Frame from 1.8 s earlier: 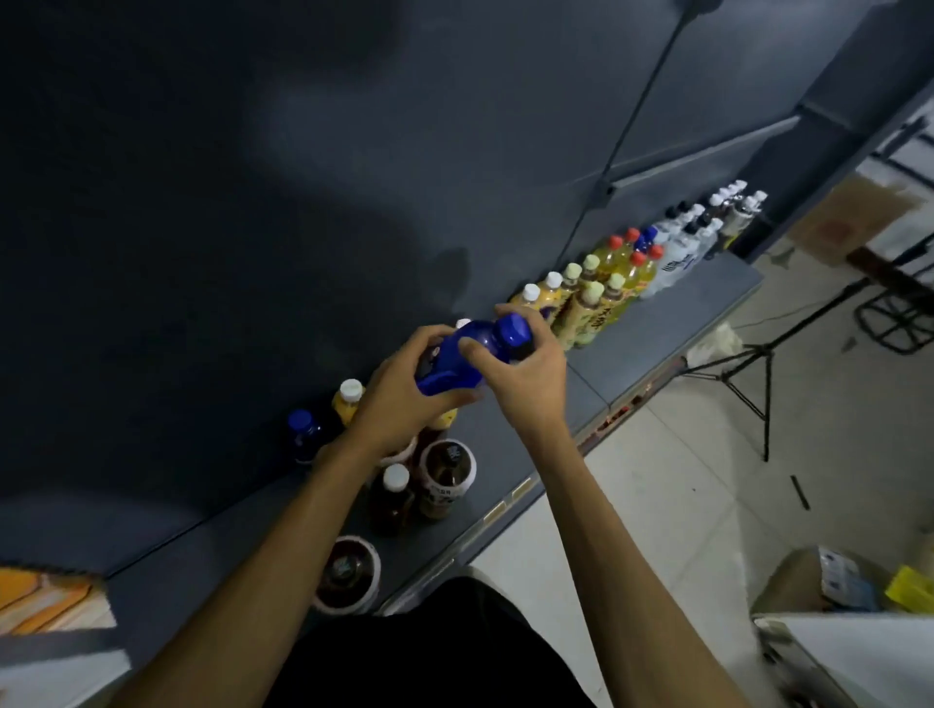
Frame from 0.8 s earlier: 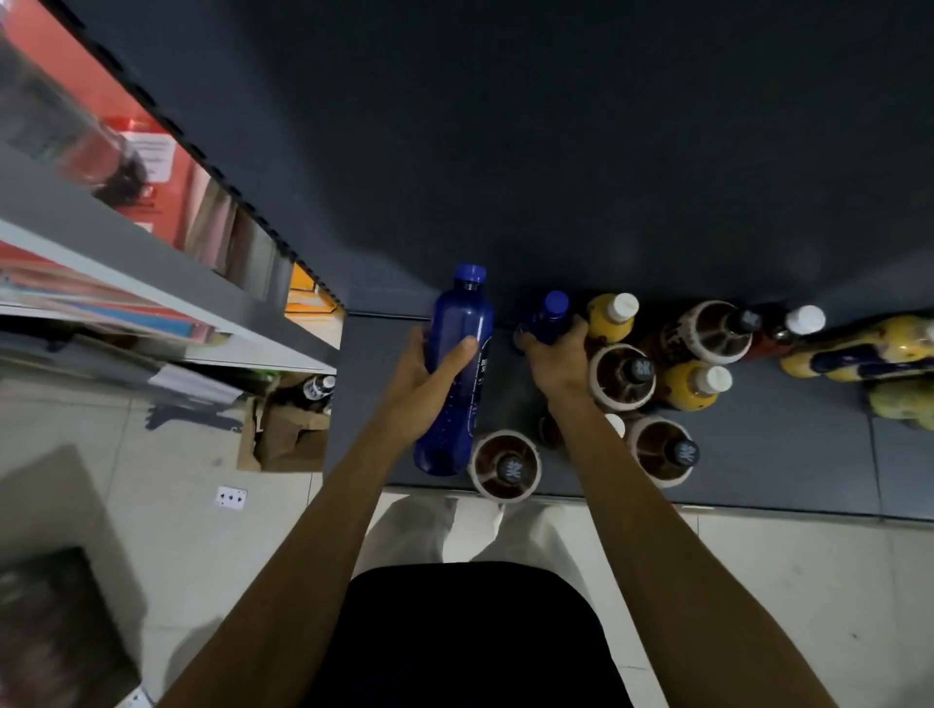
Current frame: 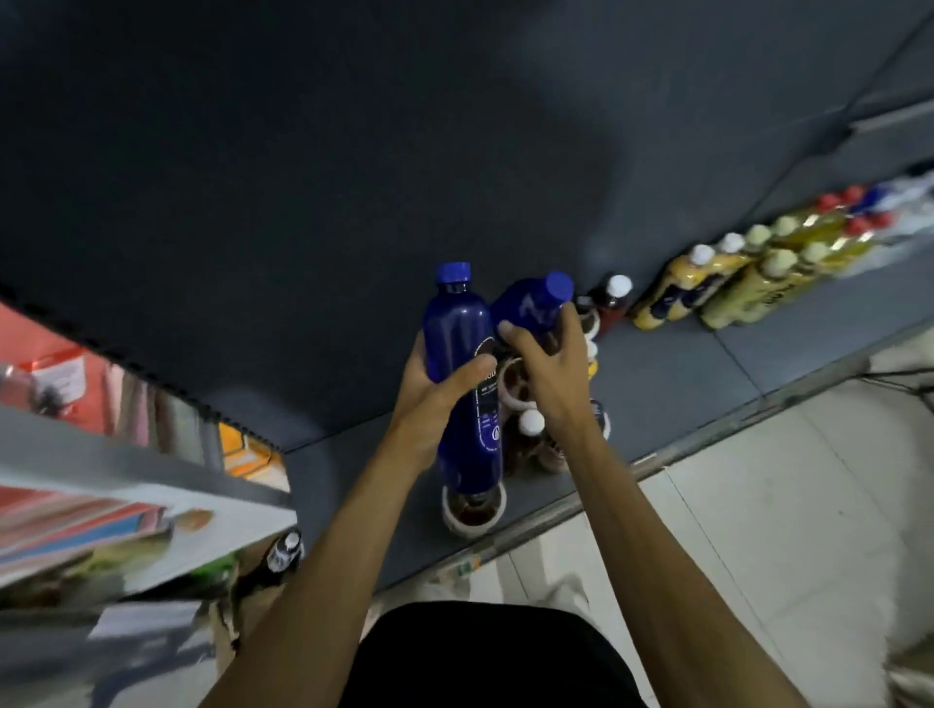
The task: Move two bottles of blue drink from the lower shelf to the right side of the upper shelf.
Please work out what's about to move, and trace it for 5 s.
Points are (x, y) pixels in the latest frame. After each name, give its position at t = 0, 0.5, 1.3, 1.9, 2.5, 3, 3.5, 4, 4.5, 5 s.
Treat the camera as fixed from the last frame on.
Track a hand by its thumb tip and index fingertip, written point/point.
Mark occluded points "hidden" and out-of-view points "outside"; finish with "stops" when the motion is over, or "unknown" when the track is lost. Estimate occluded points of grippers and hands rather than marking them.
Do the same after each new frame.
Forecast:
blue soda bottle: (464, 382) (898, 442) outside outside outside outside (886, 232) (829, 242) (816, 258) (819, 255)
blue soda bottle: (528, 307) outside outside outside outside outside outside (876, 219) (845, 244) (856, 236)
left hand: (496, 360)/(476, 324) outside outside outside outside outside outside (896, 200)/(881, 195) (869, 218)/(856, 216) (867, 221)/(856, 218)
right hand: (505, 329)/(527, 308) outside outside outside outside outside outside (903, 194)/(899, 182) (877, 214)/(869, 200) (901, 201)/(894, 194)

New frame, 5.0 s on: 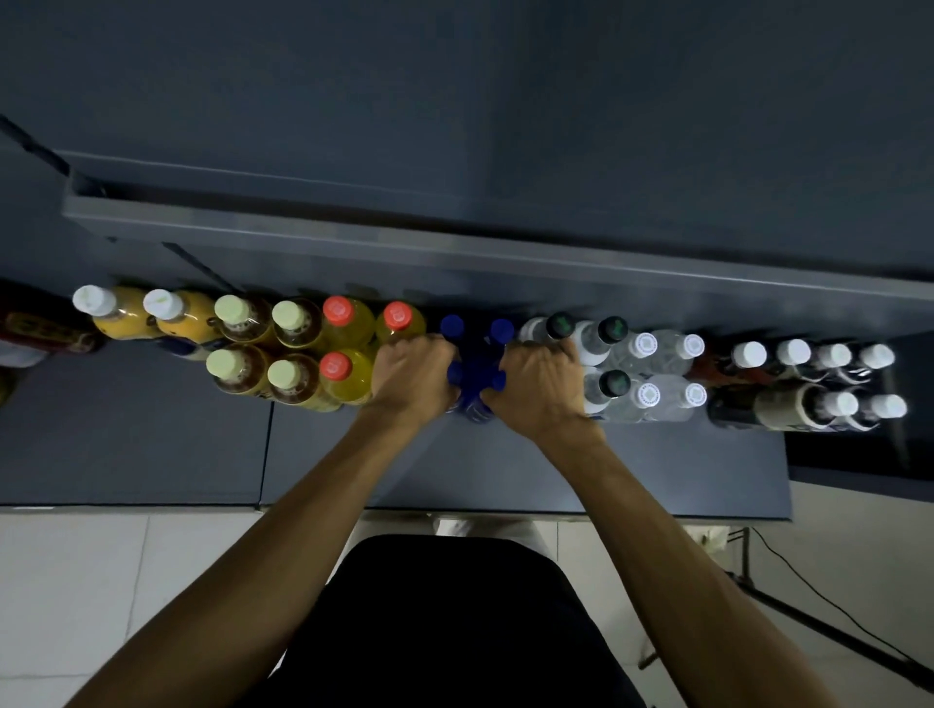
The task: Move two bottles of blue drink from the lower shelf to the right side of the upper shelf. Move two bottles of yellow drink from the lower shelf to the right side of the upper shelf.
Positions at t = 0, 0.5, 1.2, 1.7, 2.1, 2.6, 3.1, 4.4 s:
left hand: (448, 379)/(445, 366) (442, 380)/(446, 372) (449, 382)/(445, 365) (454, 377)/(446, 361) (454, 366)/(455, 345) (202, 494)/(200, 463) outside outside
right hand: (494, 378)/(513, 361) (481, 375)/(504, 354) (488, 367)/(513, 339) (482, 379)/(496, 354) (459, 357)/(465, 343) (288, 445)/(275, 410) outside outside

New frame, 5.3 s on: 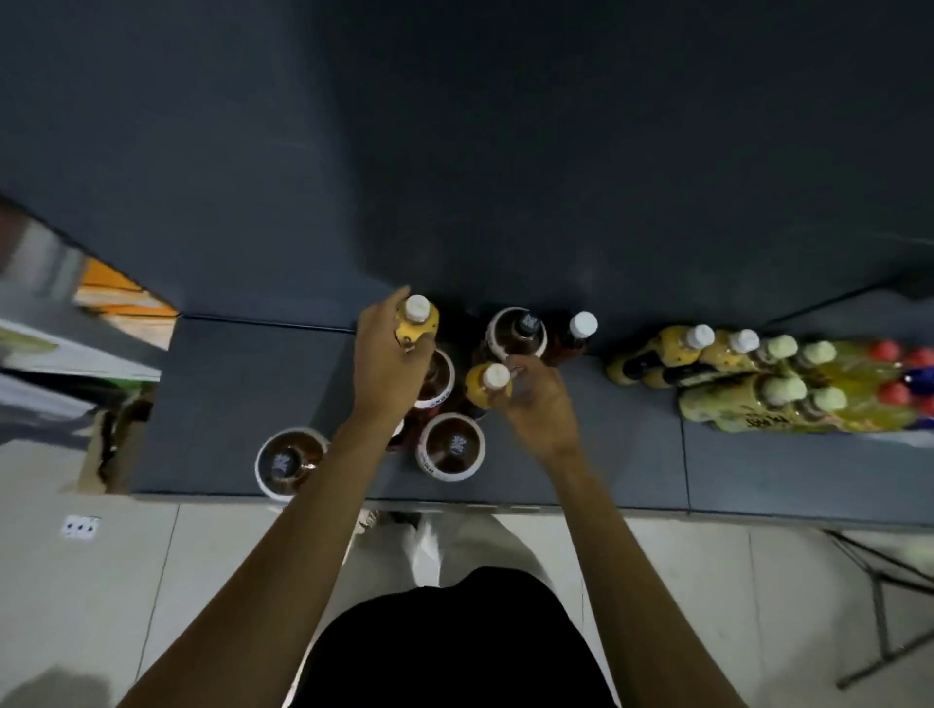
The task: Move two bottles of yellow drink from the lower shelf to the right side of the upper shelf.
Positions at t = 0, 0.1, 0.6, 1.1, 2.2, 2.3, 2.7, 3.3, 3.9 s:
yellow drink bottle with dark label and white cap: (414, 324) (413, 321) (415, 323) (395, 320) (497, 669) (533, 674) outside (743, 617) (701, 424)
yellow drink bottle with dark label and white cap: (486, 385) (484, 384) (484, 387) (479, 384) (608, 687) outside outside (831, 643) (749, 439)
left hand: (428, 336)/(413, 291) (431, 325)/(410, 289) (436, 327)/(417, 300) (413, 314)/(392, 301) outside outside outside (893, 594)/(877, 595) (784, 397)/(774, 391)
right hand: (486, 391)/(500, 365) (474, 394)/(491, 367) (472, 389)/(498, 363) (479, 383)/(492, 354) outside/(683, 707) outside outside outside/(925, 652) (803, 412)/(814, 409)

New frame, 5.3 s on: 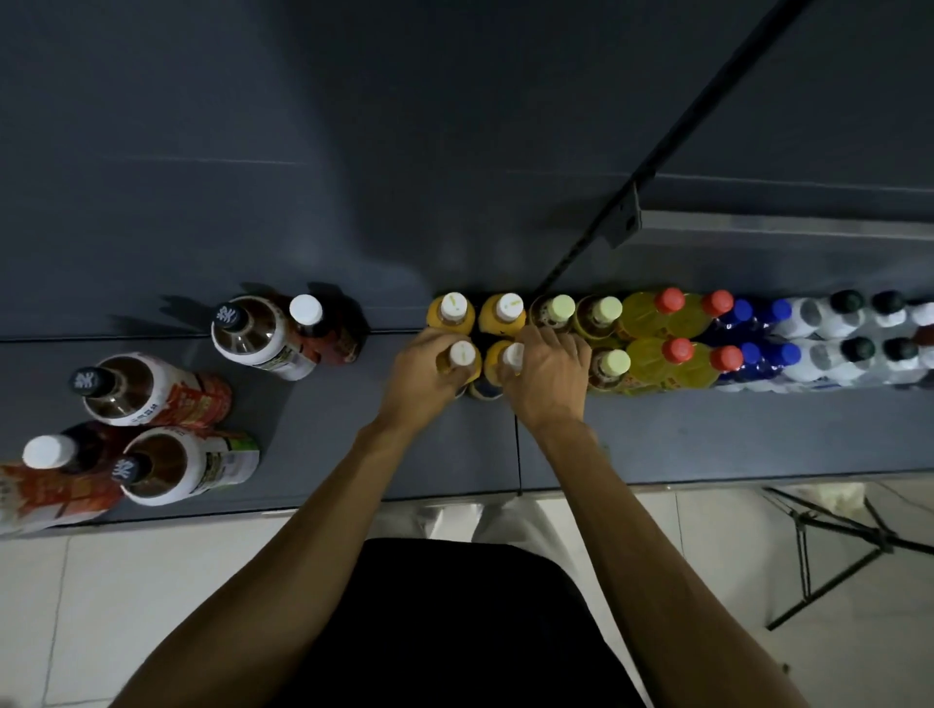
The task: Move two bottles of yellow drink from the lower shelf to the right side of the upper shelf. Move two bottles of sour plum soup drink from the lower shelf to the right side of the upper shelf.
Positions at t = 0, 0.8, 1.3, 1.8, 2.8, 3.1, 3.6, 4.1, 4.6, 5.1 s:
dark red sour plum drink bottle: (85, 448) (85, 448) (85, 448) (85, 448) (94, 448) (109, 443) (110, 452) (107, 466) (18, 575) outside
dark red sour plum drink bottle: (327, 327) (327, 327) (327, 327) (327, 327) (327, 327) (322, 322) (345, 327) (318, 401) (234, 531) (102, 707)
left hand: (477, 362)/(472, 355) (376, 505)/(396, 479) outside/(190, 696) outside (74, 482)/(45, 431) (99, 452)/(65, 424) (92, 447)/(69, 423) (78, 474)/(62, 448) outside outside
right hand: (508, 362)/(523, 345) (446, 499)/(445, 463) (274, 691)/(278, 614) outside (216, 387)/(210, 380) (251, 357)/(275, 348) (283, 325)/(332, 308) (270, 406)/(319, 389) (149, 570)/(191, 542) outside

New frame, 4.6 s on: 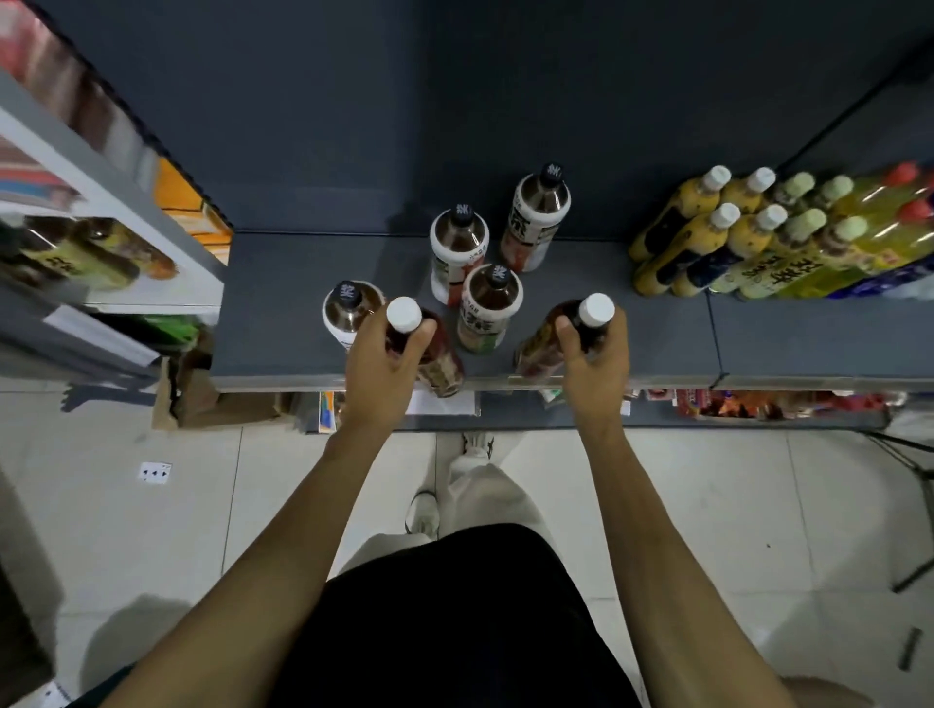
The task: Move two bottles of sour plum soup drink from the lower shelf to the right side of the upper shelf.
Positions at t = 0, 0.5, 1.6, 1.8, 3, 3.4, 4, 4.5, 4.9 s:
dark red sour plum drink bottle: (425, 347) (462, 399) outside outside outside outside outside outside outside
dark red sour plum drink bottle: (562, 339) (577, 395) outside outside outside outside outside outside outside
left hand: (429, 324)/(414, 314) (470, 334)/(465, 304) outside unknown
right hand: (563, 321)/(582, 309) (632, 362)/(621, 352) unknown

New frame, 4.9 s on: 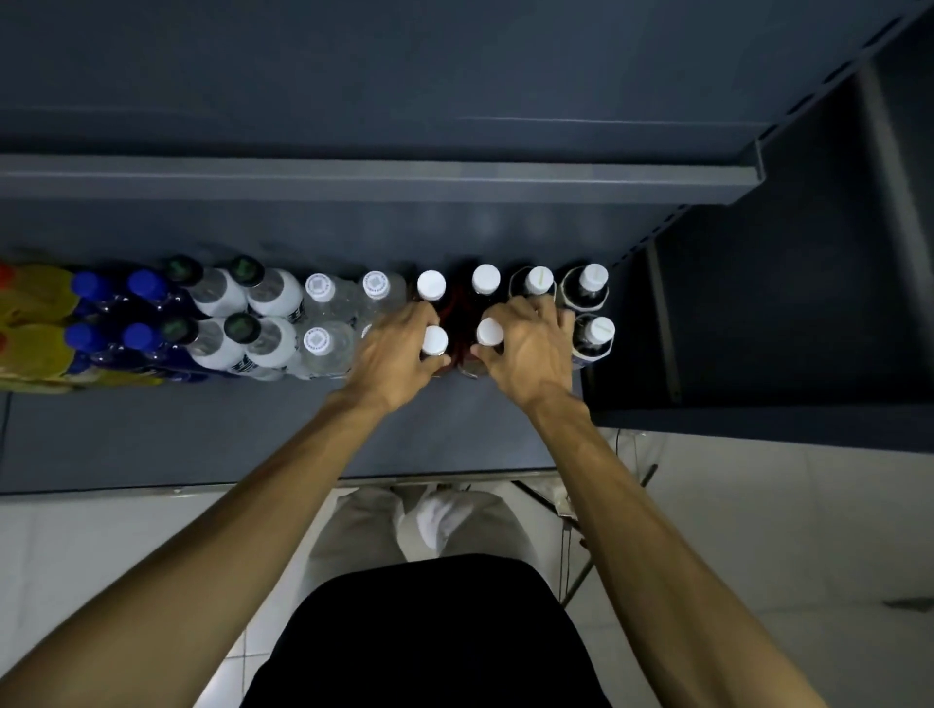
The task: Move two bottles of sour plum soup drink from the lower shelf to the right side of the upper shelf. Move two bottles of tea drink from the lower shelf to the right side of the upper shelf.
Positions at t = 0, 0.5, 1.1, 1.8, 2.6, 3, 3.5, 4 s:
dark red sour plum drink bottle: (435, 347) (434, 339) (386, 378) hidden hidden hidden hidden hidden
dark red sour plum drink bottle: (482, 347) (474, 345) (434, 382) hidden hidden hidden hidden hidden
left hand: (447, 359)/(430, 331) (443, 345)/(427, 321) (161, 390)/(164, 349) outside outside outside outside outside
right hand: (476, 345)/(491, 326) (480, 337)/(482, 306) (228, 360)/(224, 338) outside outside outside outside outside

